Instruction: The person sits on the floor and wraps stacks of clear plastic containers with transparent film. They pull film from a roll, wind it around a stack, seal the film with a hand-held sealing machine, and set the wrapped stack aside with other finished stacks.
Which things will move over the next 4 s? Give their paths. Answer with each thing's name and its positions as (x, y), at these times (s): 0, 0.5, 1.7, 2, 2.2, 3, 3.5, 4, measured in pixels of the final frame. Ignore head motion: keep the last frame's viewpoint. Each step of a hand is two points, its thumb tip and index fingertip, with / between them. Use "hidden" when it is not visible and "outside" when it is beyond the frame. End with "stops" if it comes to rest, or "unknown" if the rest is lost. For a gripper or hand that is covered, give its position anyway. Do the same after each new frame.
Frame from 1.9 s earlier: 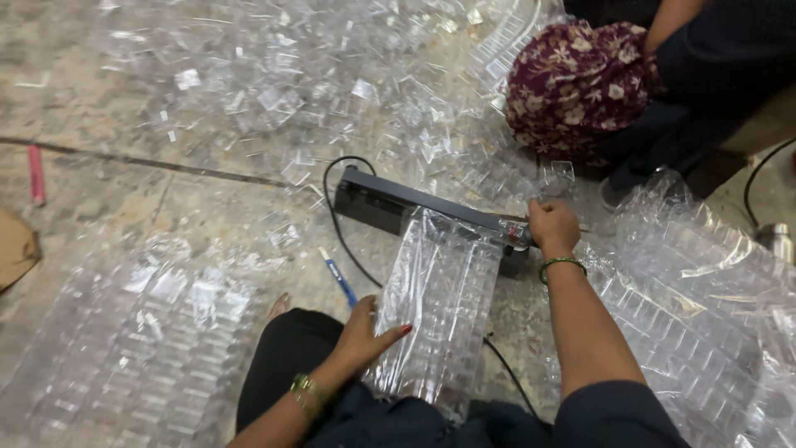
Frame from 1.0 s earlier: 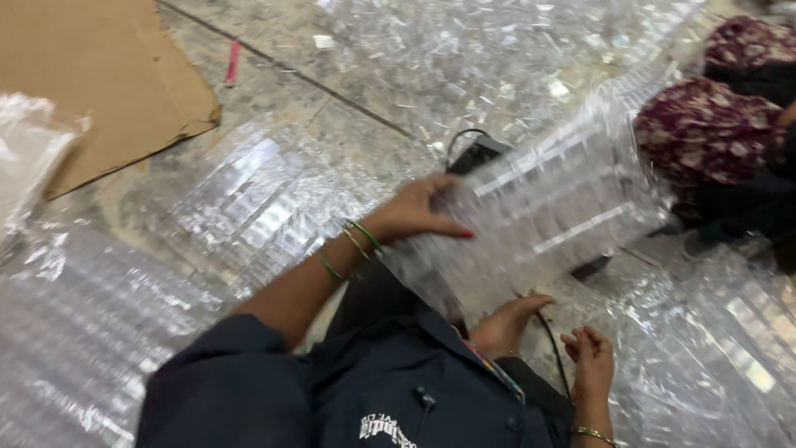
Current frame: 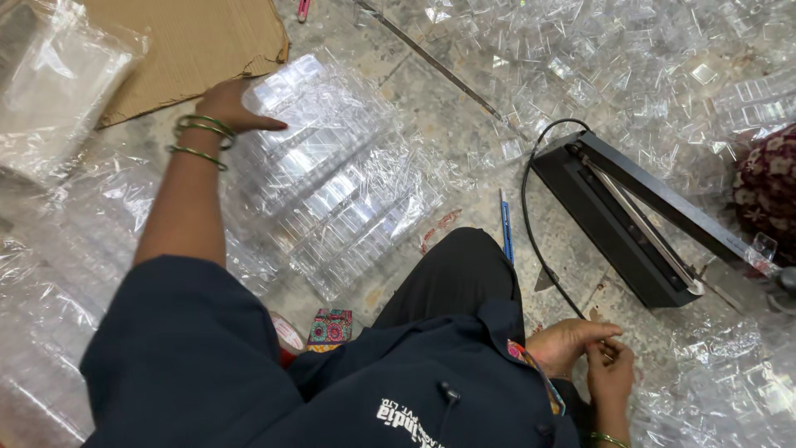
clear bag of plastic containers: (305, 139) (287, 139) stops
left hand: (294, 133)/(254, 80) (282, 146)/(195, 78) unknown
right hand: (591, 341)/(607, 340) (588, 332)/(607, 329) (603, 327)/(612, 320) (770, 376)/(781, 329) outside outside outside outside

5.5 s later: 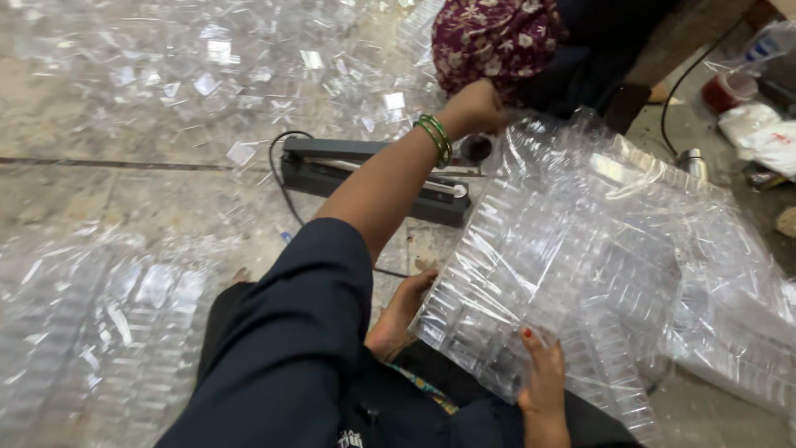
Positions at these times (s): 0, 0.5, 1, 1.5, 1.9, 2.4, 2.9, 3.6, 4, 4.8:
clear bag of plastic containers: (516, 274) (457, 276) (389, 259) (388, 254) (393, 257) (391, 264) (378, 261) stops
left hand: (508, 120)/(497, 126) (428, 151)/(415, 150) (358, 144)/(343, 144) (352, 142)/(350, 141) (356, 140)/(354, 139) (360, 146)/(357, 143) (360, 146)/(358, 143) (362, 152)/(364, 151) (362, 152)/(363, 151) (350, 212)/(313, 180)
right hand: (525, 335)/(531, 325) (481, 325)/(481, 311) (422, 296)/(418, 283) (447, 271)/(465, 272) (425, 303)/(454, 295) (430, 321)/(430, 316) (500, 209)/(506, 211) (482, 167)/(476, 168) (481, 163)/(477, 174) (477, 135)/(478, 152)

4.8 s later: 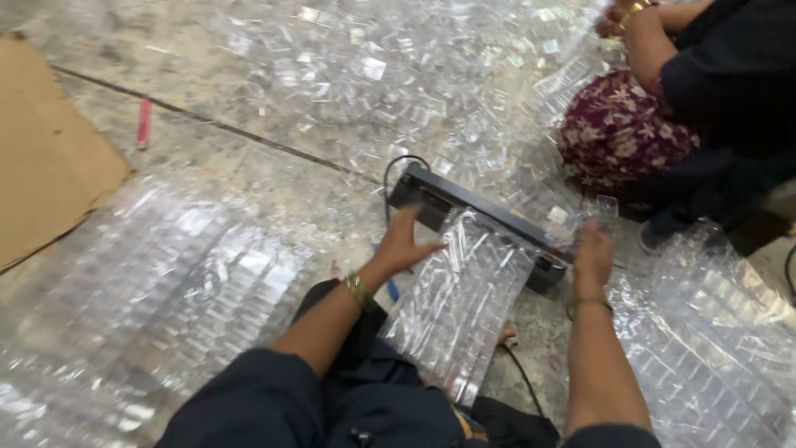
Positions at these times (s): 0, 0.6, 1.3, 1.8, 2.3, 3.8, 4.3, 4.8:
clear bag of plastic containers: (460, 305) (468, 297) (134, 264) (68, 269) (251, 295) (216, 299) stops
left hand: (446, 247)/(421, 205) (436, 303)/(429, 276) (89, 334)/(71, 278) outside (200, 294)/(179, 274) outside unknown
right hand: (596, 214)/(586, 229) (557, 352)/(577, 345) (500, 333)/(517, 318) (500, 336)/(514, 321) (499, 346)/(514, 329) (499, 352)/(521, 342) (499, 341)/(512, 326) (549, 383)/(585, 336)

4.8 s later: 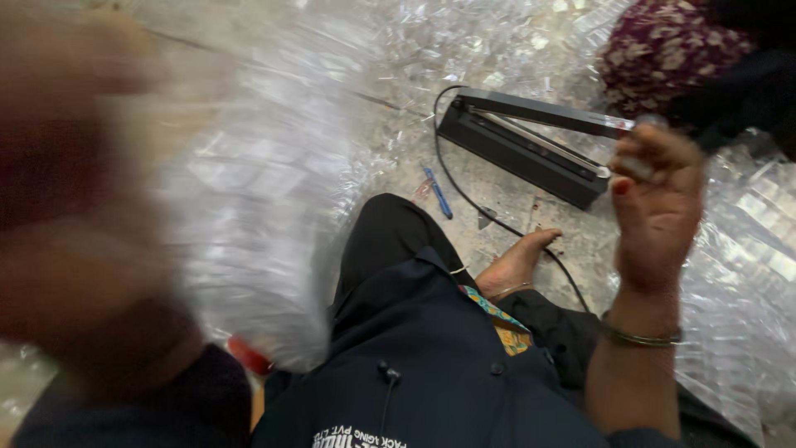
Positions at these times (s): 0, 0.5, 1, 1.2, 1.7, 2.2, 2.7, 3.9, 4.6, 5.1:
clear bag of plastic containers: (267, 212) (632, 346) (619, 307) (589, 318) (612, 317) (588, 292) (606, 222) (572, 239) (539, 211) (524, 214)
left hand: outside/(60, 202) (652, 221)/(629, 250) (603, 200)/(572, 234) (591, 267)/(569, 235) (565, 320)/(618, 249) (558, 221)/(576, 216) (589, 86)/(593, 92) (559, 138)/(546, 129) (525, 115)/(509, 111) (513, 116)/(509, 117)
right hand: (617, 181)/(647, 145) (635, 421)/(686, 328) (644, 441)/(684, 402) (685, 436)/(699, 433) (699, 444)/outside (597, 399)/(655, 338) (568, 296)/(583, 280) (606, 321)/(598, 315) (574, 275)/(563, 269) (551, 279)/(542, 278)

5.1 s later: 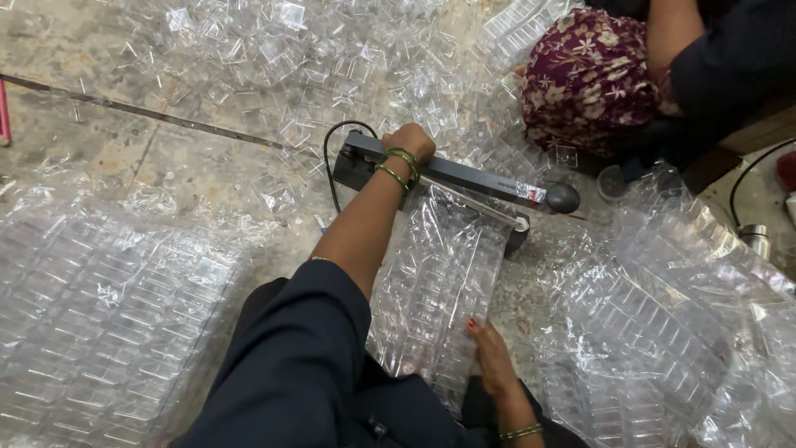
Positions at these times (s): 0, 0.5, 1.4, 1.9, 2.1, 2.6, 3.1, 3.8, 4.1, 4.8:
clear bag of plastic containers: (435, 299) (433, 298) (433, 298) (433, 298) (433, 298) (439, 287) (451, 290) (291, 250) outside outside
left hand: (423, 146)/(420, 144) (424, 152)/(422, 152) (419, 159)/(422, 161) (418, 159)/(421, 158) (428, 153)/(422, 150) (416, 277)/(386, 277) (421, 306)/(410, 268) (171, 277)/(168, 234) outside outside
right hand: (476, 327)/(468, 321) (574, 158)/(560, 178) (535, 185)/(529, 205) (538, 183)/(531, 201) (540, 182)/(534, 199) (559, 179)/(564, 184) (514, 310)/(501, 301) (382, 284)/(376, 266) (316, 341)/(308, 301) (339, 323)/(330, 299)

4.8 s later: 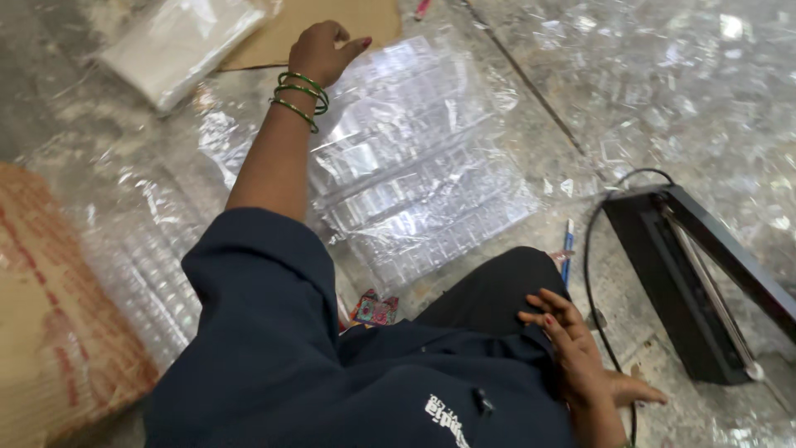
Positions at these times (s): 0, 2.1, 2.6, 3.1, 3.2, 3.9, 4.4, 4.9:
clear bag of plastic containers: (205, 174) hidden (691, 388) outside outside outside outside outside
right hand: (547, 319)/(541, 294) (506, 315)/(504, 299) outside outside outside outside outside outside

